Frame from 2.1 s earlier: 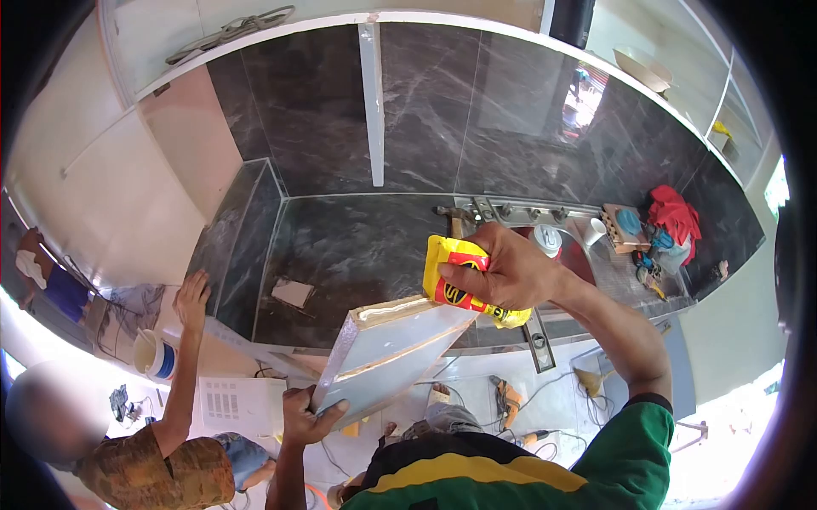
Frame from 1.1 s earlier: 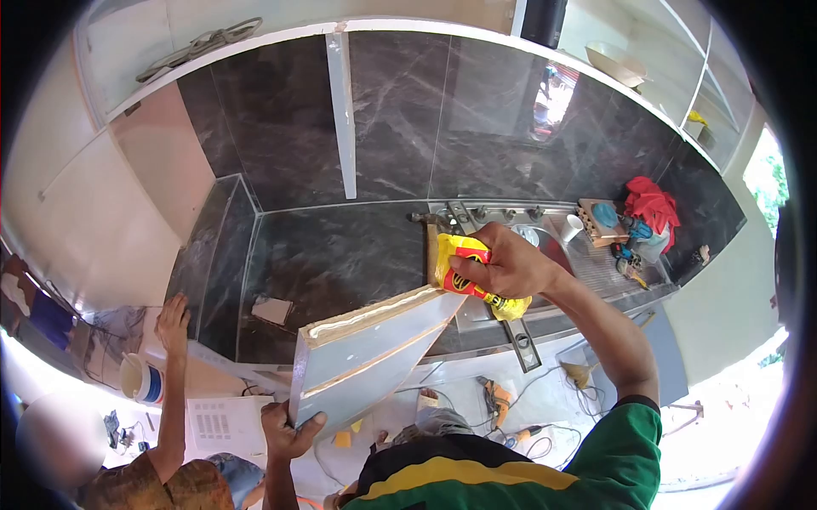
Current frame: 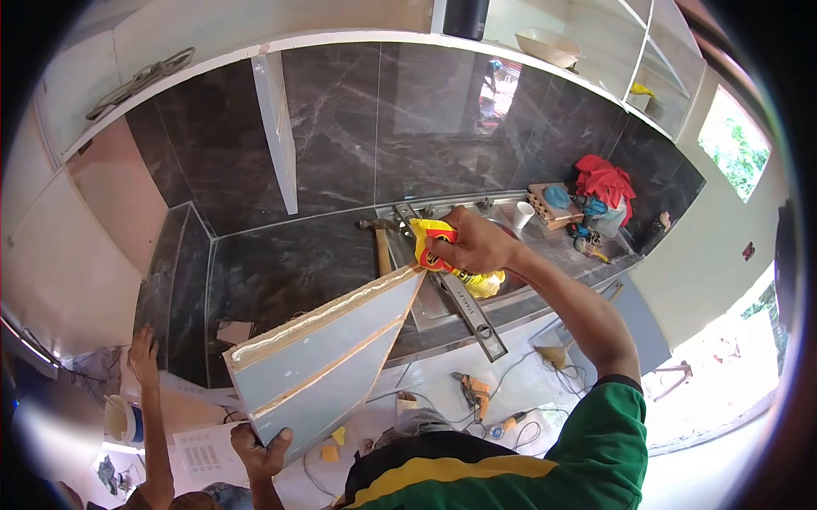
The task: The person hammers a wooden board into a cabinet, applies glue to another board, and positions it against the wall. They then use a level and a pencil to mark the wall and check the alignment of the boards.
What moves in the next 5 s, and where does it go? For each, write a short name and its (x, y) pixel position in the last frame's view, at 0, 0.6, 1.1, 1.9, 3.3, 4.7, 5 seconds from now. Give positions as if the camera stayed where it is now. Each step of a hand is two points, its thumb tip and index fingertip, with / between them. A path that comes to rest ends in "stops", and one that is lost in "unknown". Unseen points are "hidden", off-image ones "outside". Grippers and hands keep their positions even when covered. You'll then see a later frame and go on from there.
yellow and red glue pouch: (452, 256) (456, 236) (390, 273) (350, 294) (392, 272) (427, 245) (430, 243)
left hand: (290, 430)/(277, 421) (295, 433)/(283, 421) (306, 428)/(294, 421) (314, 425)/(302, 416) (308, 422)/(297, 412) (291, 424)/(284, 414) (290, 424)/(283, 414)
right hand: (428, 246)/(441, 249) (436, 225)/(446, 223) (374, 285)/(384, 280) (331, 315)/(347, 303) (373, 280)/(390, 273) (405, 244)/(424, 242) (410, 237)/(430, 242)

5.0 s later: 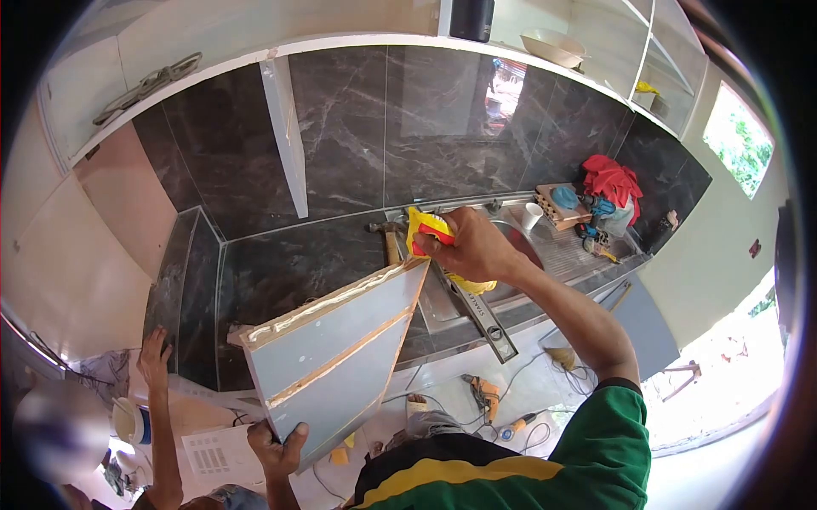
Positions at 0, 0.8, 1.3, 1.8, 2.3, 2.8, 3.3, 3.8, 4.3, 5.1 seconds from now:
gray wooden board: (334, 360) (333, 358) (315, 357) (232, 360) (304, 323) (346, 287) (347, 282) (351, 289) (343, 284) (343, 284)
yellow and red glue pouch: (442, 245) (446, 243) (435, 255) (479, 315) (482, 355) (497, 334) (483, 303) (467, 290) (367, 318) (226, 274)
left hand: (301, 426)/(294, 417) (301, 423)/(292, 415) (286, 422)/(277, 425) (219, 409)/(220, 413) (258, 324)/(260, 327) (306, 295)/(310, 296) (311, 294)/(315, 291) (319, 298)/(322, 312) (336, 326)/(326, 324) (242, 280)/(238, 288)
right hand: (421, 239)/(441, 244) (429, 242)/(446, 243) (428, 261)/(437, 248) (464, 303)/(472, 307) (467, 344)/(472, 350) (485, 319)/(489, 330) (472, 287)/(472, 296) (465, 261)/(449, 278) (360, 286)/(345, 298) (377, 298)/(381, 296)

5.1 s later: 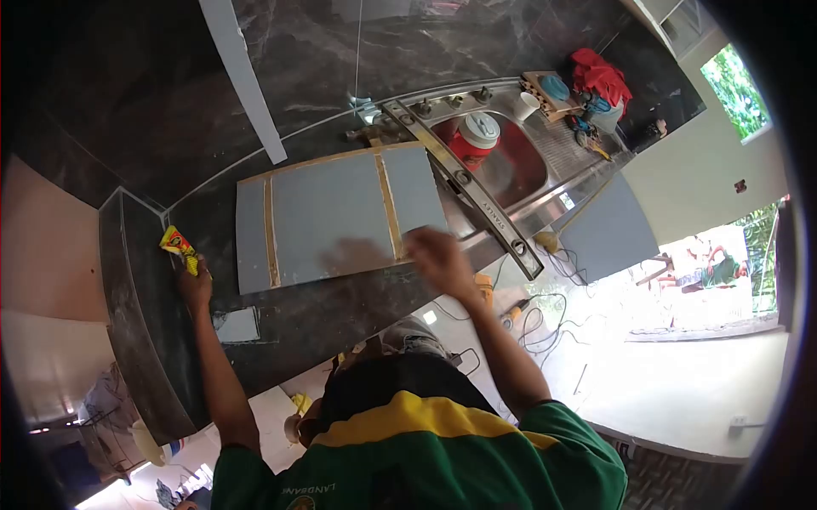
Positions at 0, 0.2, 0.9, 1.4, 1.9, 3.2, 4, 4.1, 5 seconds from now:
yellow and red glue pouch: (180, 250) (186, 247) (182, 255) (185, 267) (185, 267) (185, 267) (185, 267) (185, 267) hidden
metal Stanley spirit level: (463, 178) (458, 177) (495, 169) (298, 294) (210, 248) (194, 222) (195, 209) (198, 207) (201, 227)
left hand: (203, 255)/(201, 263) (205, 250)/(190, 261) (199, 254)/(181, 273) (352, 317)/(315, 279) (170, 273)/(173, 273) (147, 235)/(146, 235) (142, 253)/(149, 243) (139, 255)/(146, 249) (118, 279)/(141, 264)
right hand: (409, 247)/(408, 240) (492, 222)/(517, 206) (552, 269)/(564, 262) (442, 291)/(477, 251) (322, 213)/(347, 162) (296, 170)/(317, 140) (303, 157)/(300, 130) stops

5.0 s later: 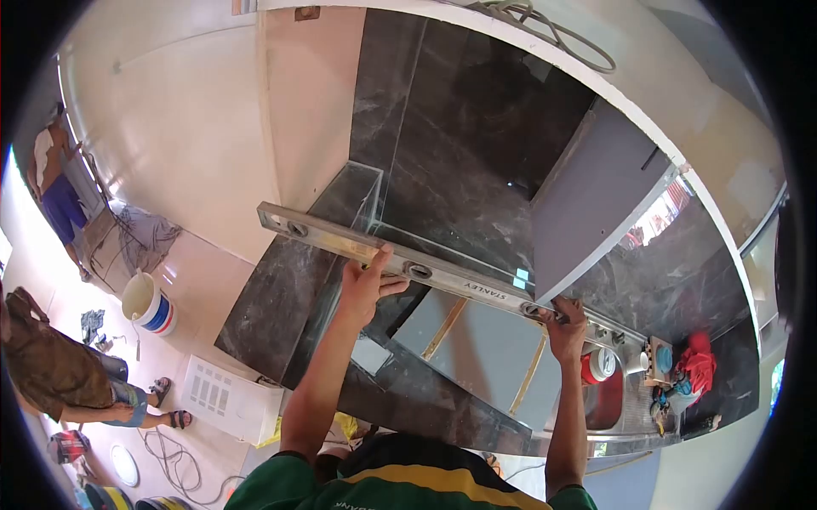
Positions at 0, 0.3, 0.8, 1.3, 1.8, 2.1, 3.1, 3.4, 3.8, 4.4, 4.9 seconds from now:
right hand: (542, 311)/(554, 295) (540, 311)/(553, 296) (538, 311)/(552, 296) (540, 311)/(552, 298) (541, 311)/(552, 296) (540, 312)/(552, 297) (540, 312)/(553, 298) (540, 312)/(554, 298) (541, 321)/(564, 295) (686, 413)/(679, 386) (575, 459)/(582, 419)

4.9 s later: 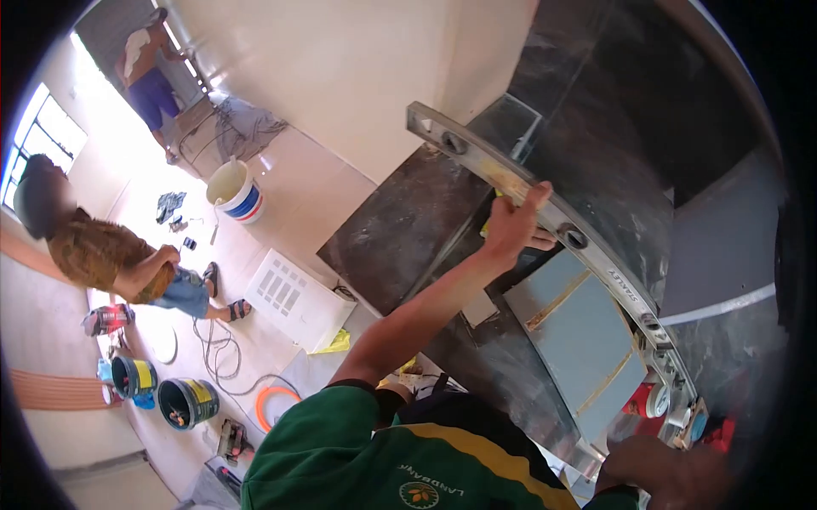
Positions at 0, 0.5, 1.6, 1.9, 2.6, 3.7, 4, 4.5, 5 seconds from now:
metal Stanley spirit level: (568, 235) (563, 225) (571, 236) (571, 233) (565, 234) (571, 235) (555, 250) (450, 284) (426, 296)
red carpenter pencil: hidden (465, 143) (445, 135) (445, 135) hidden (580, 342) (599, 357) (553, 311) (475, 292)
left hand: (548, 182)/(535, 198) (548, 204)/(542, 184) (550, 217)/(547, 184) (539, 226)/(535, 190) (541, 183)/(520, 202) (549, 185)/(542, 205) (526, 200)/(522, 218) (359, 282)/(383, 274) (347, 332)/(362, 311)
right hand: outside/(696, 476) (481, 173)/(473, 138) (446, 149)/(453, 140) (440, 149)/(443, 143) (443, 163)/(453, 150) (572, 369)/(570, 349) (596, 347)/(586, 339) (552, 301)/(524, 289) (434, 286)/(434, 287)

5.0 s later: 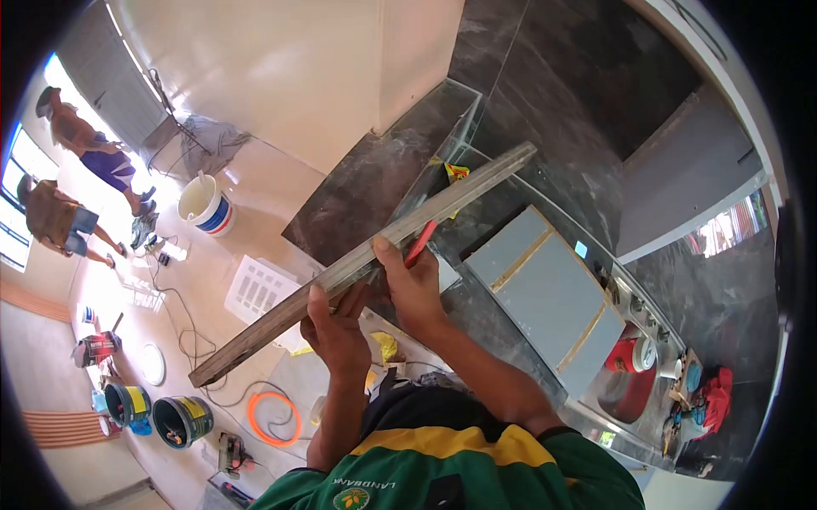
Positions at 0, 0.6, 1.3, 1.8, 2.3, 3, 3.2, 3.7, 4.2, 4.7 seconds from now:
metal Stanley spirit level: (377, 252) (376, 165) (366, 141) (369, 137) (376, 125) (369, 125) stops
red carpenter pencil: (420, 244) (427, 127) (406, 113) (451, 86) stops
left hand: (310, 292)/(323, 277) (299, 320)/(218, 302) (278, 244)/(265, 240) (269, 252)/(247, 246) (263, 244)/(250, 234) (261, 236)/(247, 241) (264, 235)/(245, 239) (262, 234)/(252, 236) (257, 237)/(249, 236) (256, 237)/(246, 238)
right hand: (381, 239)/(383, 245) (406, 122)/(407, 134) (383, 112)/(387, 123) (431, 77)/(431, 90) (428, 69)/(426, 92) (425, 72)/(423, 90) (423, 72)/(426, 93) (430, 71)/(450, 67) (431, 71)/(445, 71) (431, 72)/(436, 80)

